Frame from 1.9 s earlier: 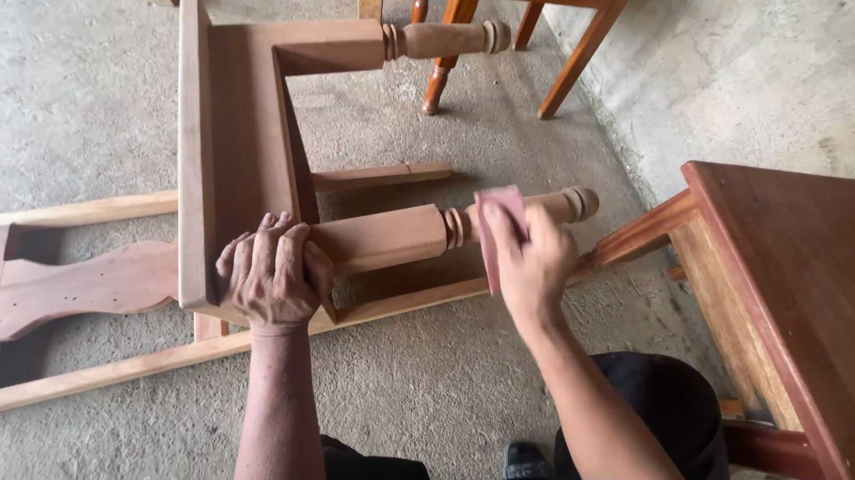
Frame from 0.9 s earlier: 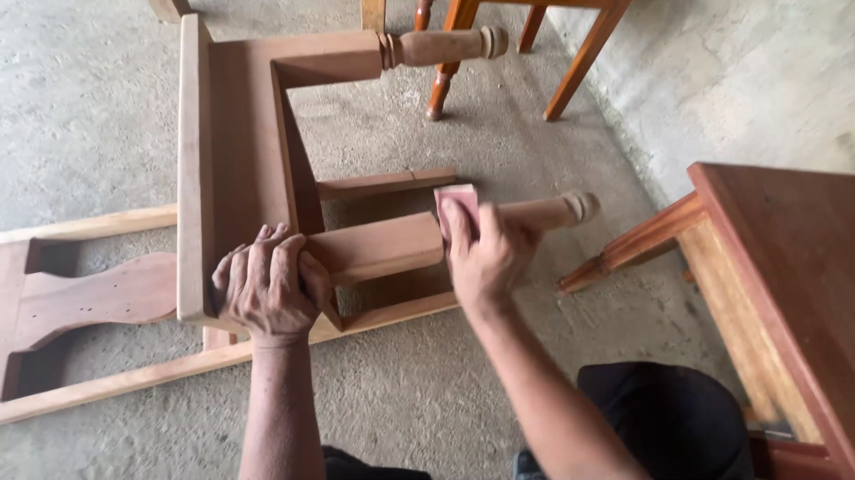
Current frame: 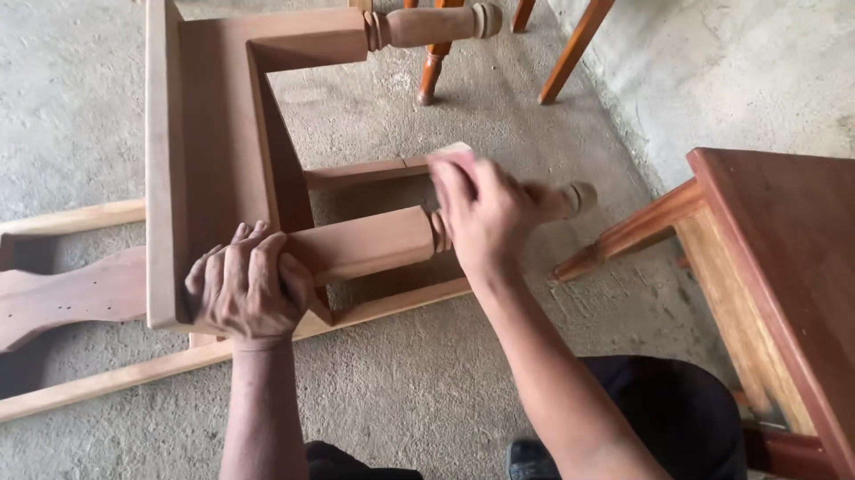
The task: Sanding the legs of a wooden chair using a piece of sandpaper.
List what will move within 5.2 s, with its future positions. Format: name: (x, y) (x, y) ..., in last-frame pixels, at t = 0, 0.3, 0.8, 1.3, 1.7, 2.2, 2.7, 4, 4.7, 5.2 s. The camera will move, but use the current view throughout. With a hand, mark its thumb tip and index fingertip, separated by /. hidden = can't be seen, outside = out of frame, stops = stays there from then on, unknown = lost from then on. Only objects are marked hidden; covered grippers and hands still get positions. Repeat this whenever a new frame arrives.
folded pink sandpaper: (452, 168) (519, 261) (602, 195) (567, 174) (556, 160) (579, 169) (600, 192) (585, 187) (572, 152) (583, 169)
left hand: (275, 244)/(277, 233) (267, 246)/(275, 238) (421, 184)/(376, 221) (414, 180)/(369, 236) (423, 184)/(384, 230) (425, 182)/(384, 228) (422, 186)/(381, 235) (417, 185)/(381, 221) (416, 187)/(375, 235) (420, 184)/(377, 232)
right hand: (446, 157)/(461, 177) (507, 254)/(512, 262) (610, 161)/(604, 158) (578, 150)/(575, 163) (568, 135)/(568, 148) (578, 154)/(574, 155) (601, 170)/(595, 167) (590, 154)/(588, 161) (568, 147)/(584, 167) (564, 168)/(584, 181)

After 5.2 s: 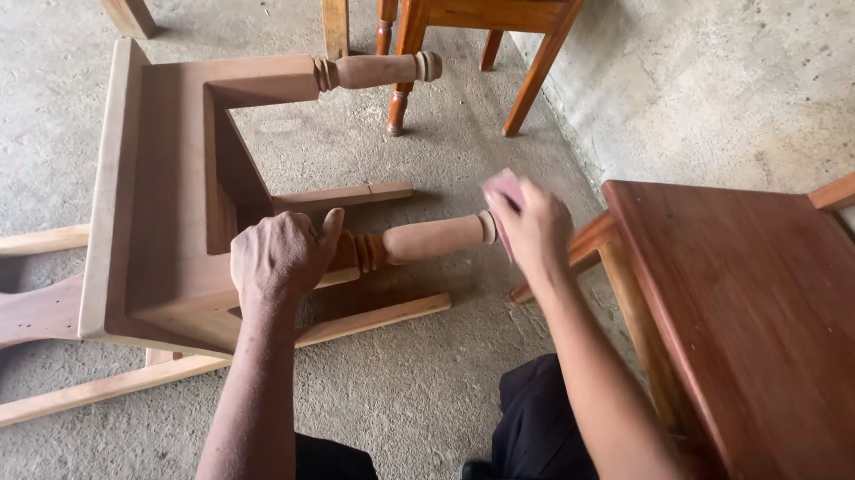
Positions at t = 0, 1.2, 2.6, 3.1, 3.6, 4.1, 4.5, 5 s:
folded pink sandpaper: (502, 200) (514, 213) (507, 211) (546, 239) (493, 187) (511, 226) (487, 190) (495, 201)
right hand: (486, 199)/(505, 211) (498, 203)/(506, 209) (498, 208)/(513, 213) (534, 232)/(540, 225) (487, 187)/(501, 197) (504, 225)/(510, 224) (475, 196)/(492, 201) (485, 200)/(504, 204)

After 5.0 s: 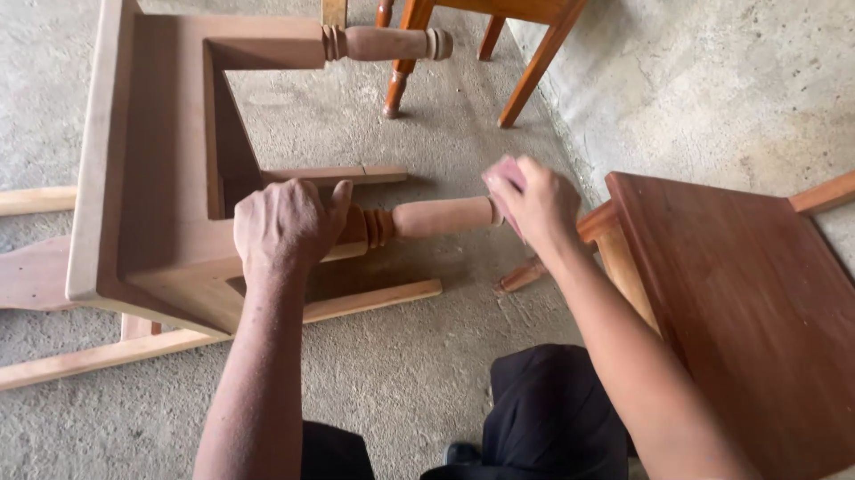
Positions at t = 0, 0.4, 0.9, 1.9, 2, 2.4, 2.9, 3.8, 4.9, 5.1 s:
folded pink sandpaper: (504, 181) (497, 172) (506, 190) (507, 183) (492, 168) (508, 189) (517, 181) (517, 227) (527, 206) (513, 299)
right hand: (494, 180)/(512, 185) (489, 167)/(504, 172) (492, 178)/(502, 176) (492, 171)/(509, 168) (484, 161)/(502, 160) (491, 185)/(508, 182) (508, 179)/(523, 186) (505, 219)/(522, 217) (520, 190)/(524, 184) (505, 280)/(516, 277)

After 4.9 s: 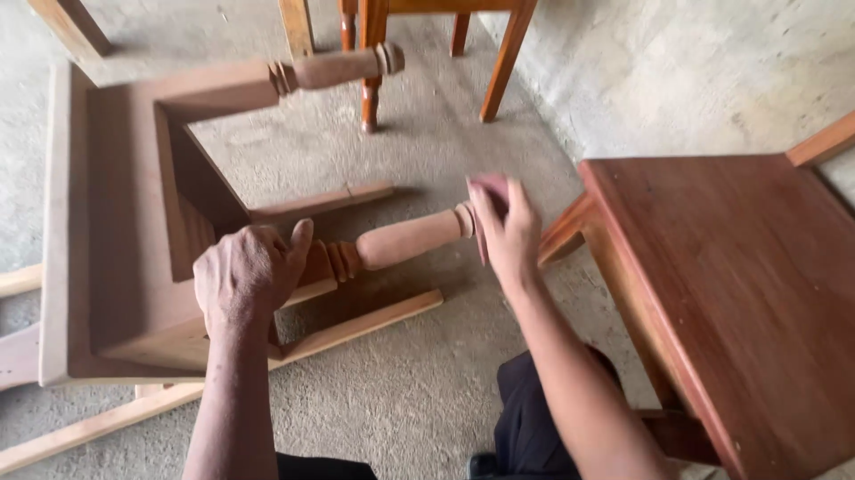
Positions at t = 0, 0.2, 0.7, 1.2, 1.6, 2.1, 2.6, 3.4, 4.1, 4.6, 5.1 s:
folded pink sandpaper: (488, 203) (497, 295) (468, 346) (460, 352) (482, 332) (455, 183) (453, 180) (450, 192) (454, 205) (478, 193) (465, 176)
left hand: (308, 220)/(273, 261) (306, 225)/(281, 250) (467, 351)/(445, 307) (457, 353)/(447, 338) (455, 330)/(459, 319) (315, 222)/(287, 248) (295, 223)/(276, 257) (293, 223)/(274, 253) (290, 224)/(272, 253) (292, 223)/(273, 252) (290, 229)/(274, 261)
right hand: (477, 189)/(482, 181) (484, 278)/(497, 273) (459, 314)/(448, 318) (453, 320)/(460, 320) (524, 336)/(462, 332) (453, 193)/(450, 185) (456, 198)/(461, 194) (428, 216)/(449, 177) (450, 213)/(456, 184) (474, 206)/(473, 192) (458, 195)/(468, 202)

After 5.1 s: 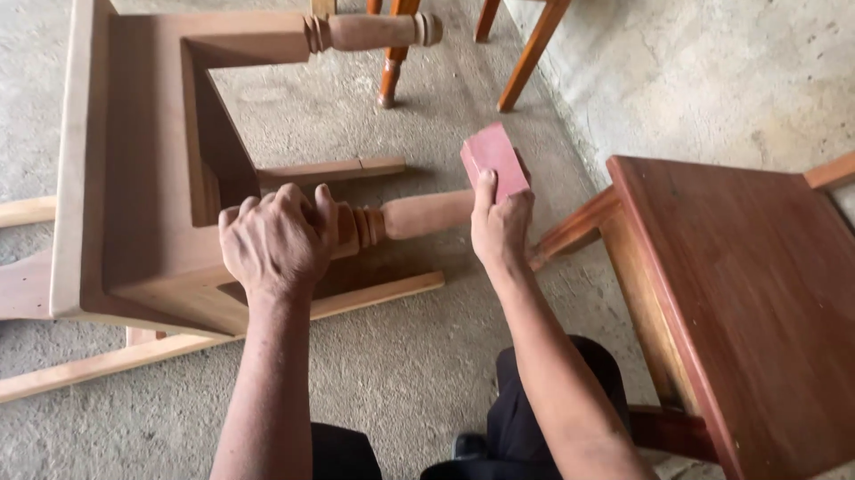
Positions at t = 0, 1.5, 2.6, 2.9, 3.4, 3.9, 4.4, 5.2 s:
folded pink sandpaper: (494, 161) (506, 195) (494, 155) (506, 150) (557, 207) (501, 171) (493, 190) (519, 128)
right hand: (486, 179)/(493, 188) (499, 210)/(511, 203) (493, 172)/(512, 206) (502, 170)/(529, 194) (556, 218)/(550, 210) (498, 190)/(506, 165) (489, 184)/(492, 155) (505, 141)/(504, 150)

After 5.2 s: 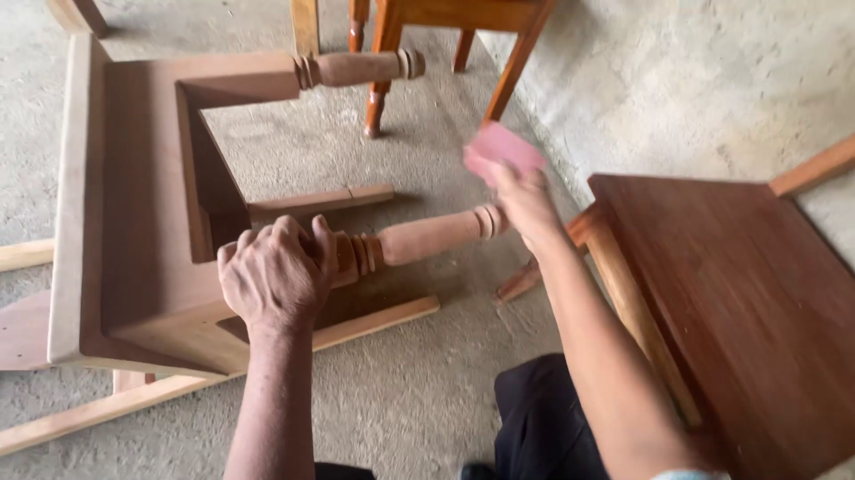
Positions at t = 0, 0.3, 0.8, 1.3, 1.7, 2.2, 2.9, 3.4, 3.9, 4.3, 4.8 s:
folded pink sandpaper: (502, 153) (481, 180) (526, 267) (489, 312) (497, 325) (510, 222) (500, 244) (404, 301) (396, 305) (414, 336) (410, 330)
left hand: (316, 221)/(295, 251) (319, 218)/(297, 247) (382, 275)/(374, 281) (467, 323)/(472, 321) (477, 324)/(486, 319) (365, 238)/(341, 223) (449, 276)/(422, 237) (363, 269)/(407, 238) (384, 286)/(413, 279) (366, 267)/(405, 313) (377, 268)/(405, 285)
right hand: (491, 166)/(490, 174) (484, 193)/(494, 169) (524, 283)/(520, 271) (499, 332)/(502, 311) (480, 341)/(480, 323) (488, 221)/(501, 214) (487, 252)/(495, 246) (426, 352)/(426, 305) (413, 370)/(415, 351) (440, 384)/(438, 368) (440, 374)/(435, 355)

